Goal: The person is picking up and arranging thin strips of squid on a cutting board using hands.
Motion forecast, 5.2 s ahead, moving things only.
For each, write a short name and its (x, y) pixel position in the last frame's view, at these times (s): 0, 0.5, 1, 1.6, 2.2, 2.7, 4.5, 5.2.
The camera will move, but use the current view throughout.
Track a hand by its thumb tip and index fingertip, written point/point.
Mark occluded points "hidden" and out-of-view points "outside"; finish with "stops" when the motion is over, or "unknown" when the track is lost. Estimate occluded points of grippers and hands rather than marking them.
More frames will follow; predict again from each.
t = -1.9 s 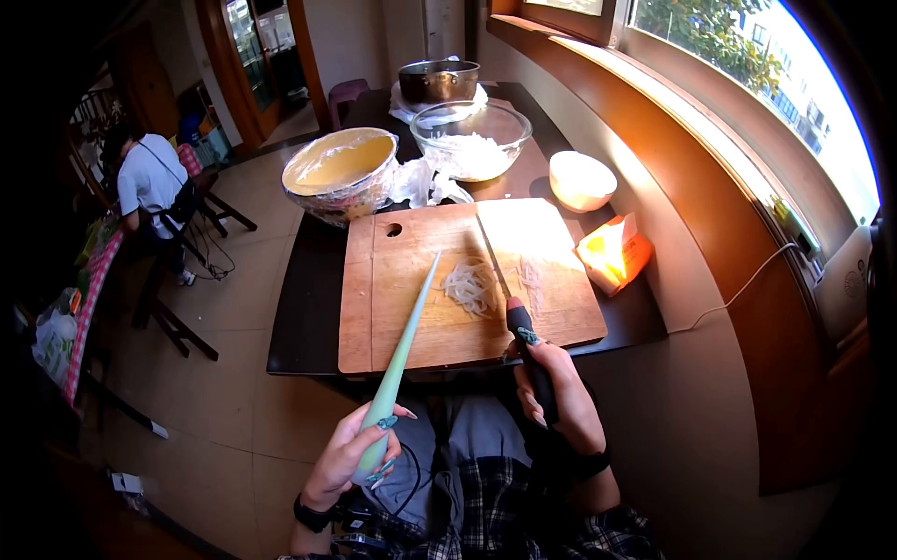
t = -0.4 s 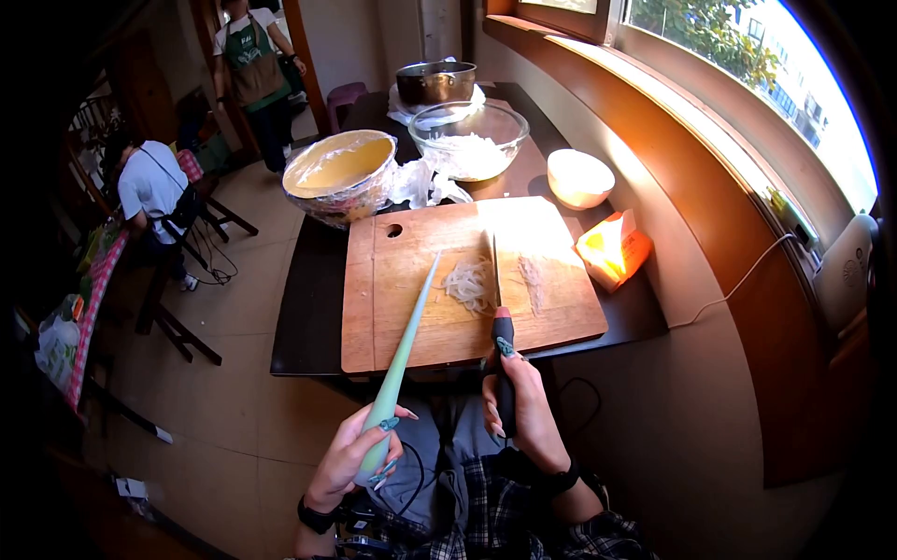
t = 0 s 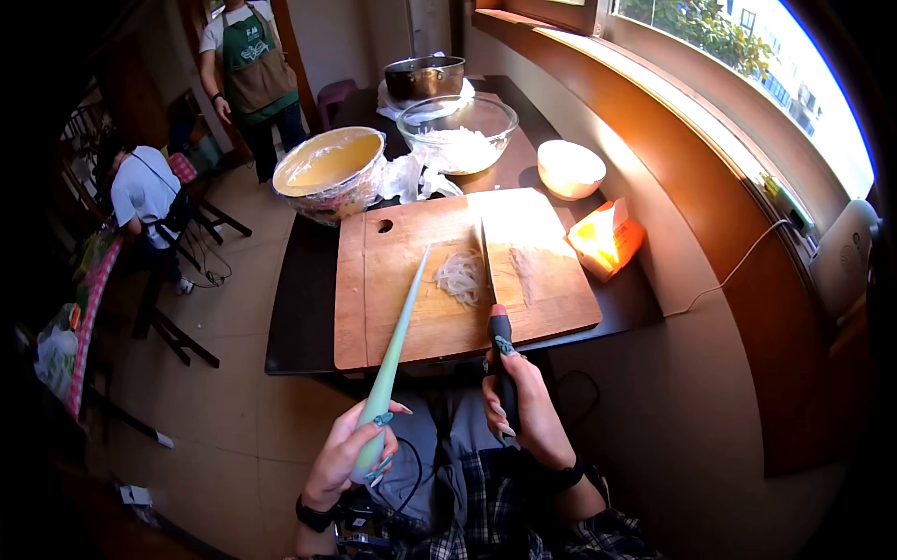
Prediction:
knife with black and red handle: (498, 308) (522, 308) (480, 314) (465, 320) (486, 315) (516, 308) (501, 288) (532, 295)
right hand: (508, 352)/(496, 373) (541, 344)/(517, 361) (461, 362)/(439, 355) (448, 364)/(434, 360) (488, 356)/(463, 362) (528, 346)/(502, 362) (528, 319)/(506, 339) (549, 331)/(526, 347)

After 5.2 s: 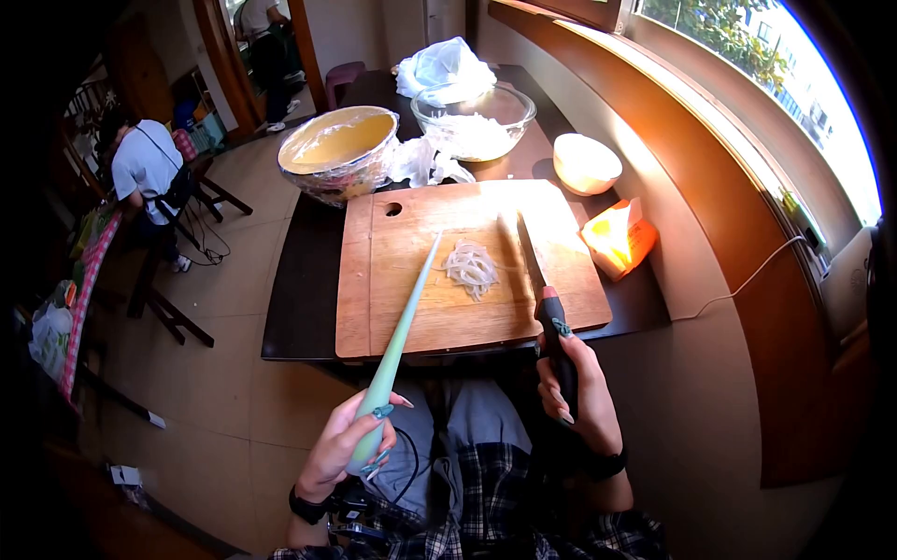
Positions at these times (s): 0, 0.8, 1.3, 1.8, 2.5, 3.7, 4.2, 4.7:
knife with black and red handle: (548, 291) (521, 298) (551, 297) (505, 296) (500, 298) (473, 304) (475, 309) (479, 316)
right hand: (564, 329)/(538, 344) (539, 335)/(515, 353) (568, 336)/(539, 349) (516, 336)/(493, 358) (508, 336)/(488, 359) (463, 352)/(440, 355) (458, 354)/(438, 357) (470, 358)/(448, 364)

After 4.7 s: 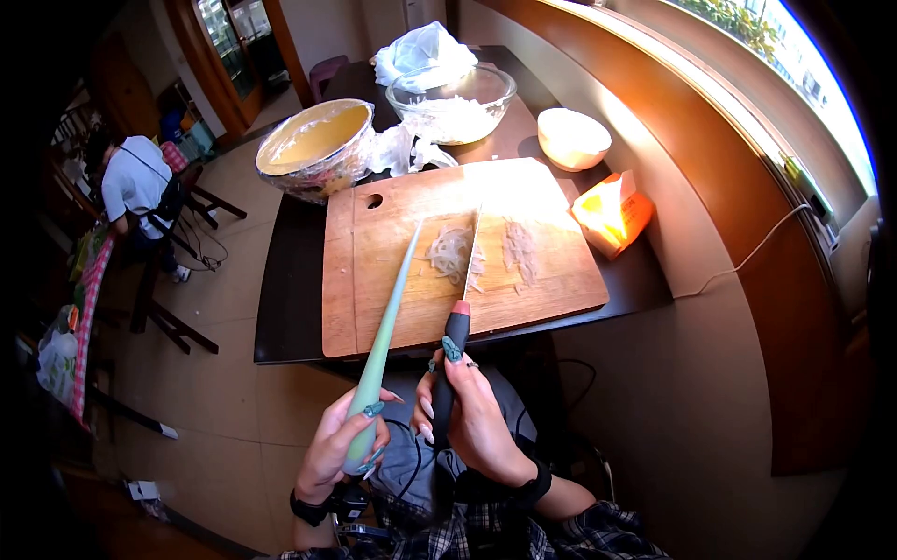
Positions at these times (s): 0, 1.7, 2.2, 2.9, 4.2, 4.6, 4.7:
knife with black and red handle: (461, 307) (488, 272) (505, 285) (475, 282) (514, 285) (479, 272) (481, 272)
right hand: (454, 351)/(432, 359) (516, 306)/(495, 328) (528, 323)/(506, 344) (499, 319)/(487, 345) (530, 319)/(505, 337) (505, 308)/(487, 329) (506, 309)/(488, 331)

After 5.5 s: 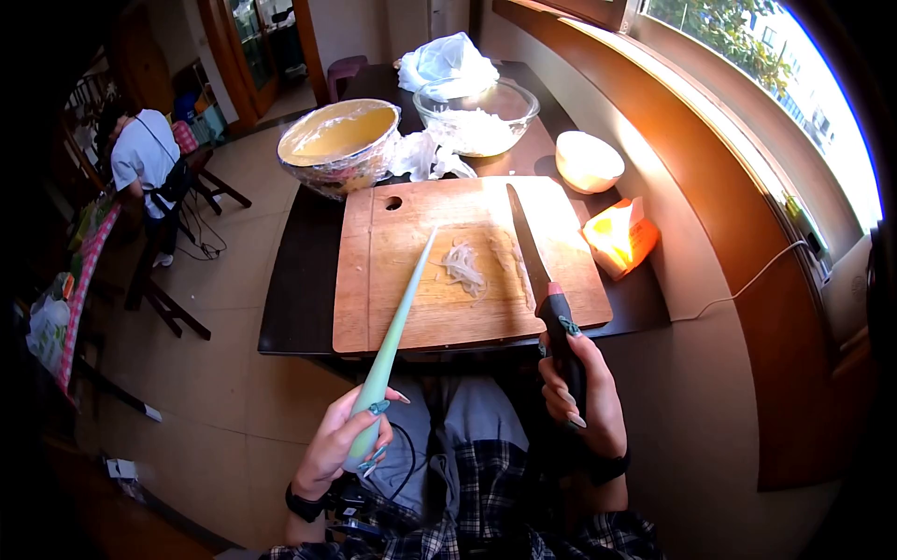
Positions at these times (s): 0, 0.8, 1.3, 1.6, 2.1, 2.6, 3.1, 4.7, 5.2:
knife with black and red handle: (554, 288) (518, 295) (513, 287) (507, 303) (498, 310) (493, 308) (504, 322) (528, 299) (533, 313)
right hand: (569, 329)/(540, 344) (526, 324)/(502, 344) (526, 331)/(507, 353) (532, 343)/(513, 359) (520, 353)/(506, 372) (513, 348)/(498, 366) (528, 362)/(511, 381) (554, 336)/(526, 358) (566, 351)/(541, 376)

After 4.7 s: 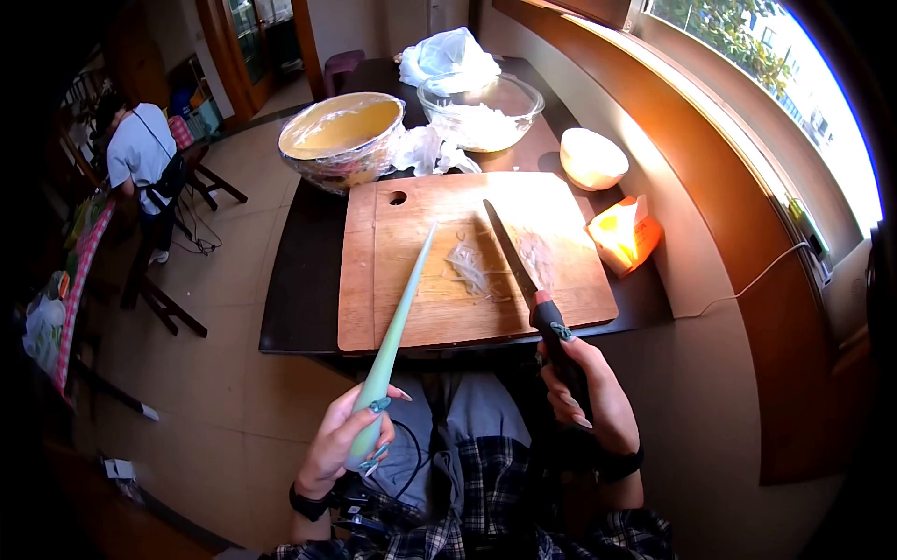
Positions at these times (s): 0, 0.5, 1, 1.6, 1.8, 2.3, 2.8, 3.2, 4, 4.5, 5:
knife with black and red handle: (541, 297) (547, 311) (530, 304) (543, 314) (555, 310) (584, 363) (581, 355) (590, 356) (526, 287) (508, 310) (508, 322)
right hand: (567, 334)/(539, 356) (580, 349)/(555, 374) (554, 342)/(537, 364) (569, 352)/(552, 370) (580, 347)/(563, 365) (613, 396)/(586, 415) (607, 392)/(582, 411) (622, 393)/(592, 414) (549, 328)/(515, 345) (525, 350)/(503, 366) (522, 361)/(508, 380)

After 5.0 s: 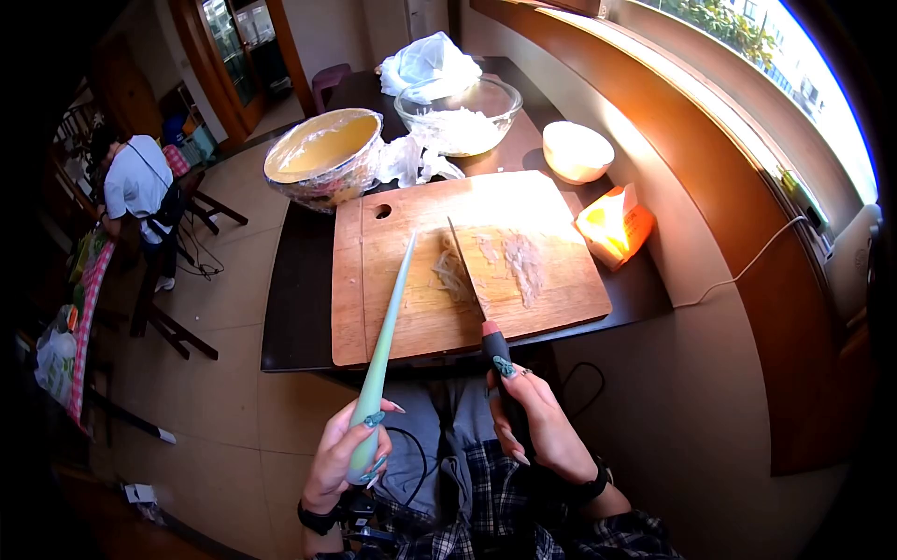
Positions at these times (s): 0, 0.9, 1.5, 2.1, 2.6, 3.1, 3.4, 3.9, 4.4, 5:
knife with black and red handle: (489, 328) (523, 295) (511, 295) (508, 298) (510, 296) (511, 315) (517, 308) (526, 303) (485, 306) hidden
right hand: (505, 366)/(494, 385) (545, 333)/(519, 352) (534, 327)/(515, 354) (533, 336)/(512, 361) (537, 332)/(513, 356) (539, 349)/(513, 370) (545, 346)/(521, 368) (552, 340)/(525, 361) (513, 342)/(488, 365) unknown

